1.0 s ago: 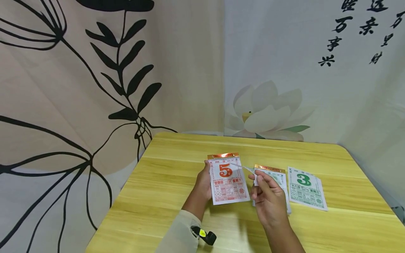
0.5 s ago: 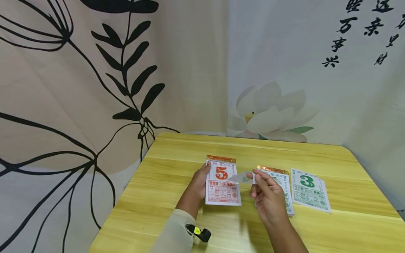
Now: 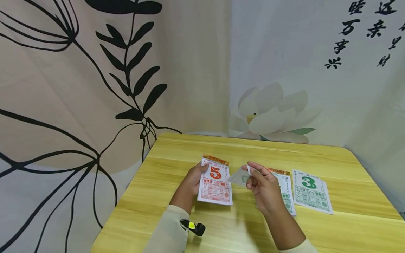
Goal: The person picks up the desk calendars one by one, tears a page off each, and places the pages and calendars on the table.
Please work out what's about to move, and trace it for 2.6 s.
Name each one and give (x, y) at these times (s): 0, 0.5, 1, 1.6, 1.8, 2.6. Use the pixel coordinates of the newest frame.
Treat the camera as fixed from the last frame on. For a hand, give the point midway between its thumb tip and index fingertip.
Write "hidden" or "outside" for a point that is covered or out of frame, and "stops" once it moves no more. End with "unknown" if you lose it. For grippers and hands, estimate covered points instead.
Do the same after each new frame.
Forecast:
tear-off calendar with red 5: (215, 181) (210, 180) (207, 179) (205, 180) stops
loose calendar page with green 4: (241, 177) (237, 167) (231, 176) (237, 168) (237, 173) (234, 178)
left hand: (203, 160) (202, 162) (197, 162) (193, 164) stops
right hand: (245, 164) (238, 161) (223, 176) (224, 168) (221, 175) (216, 189)

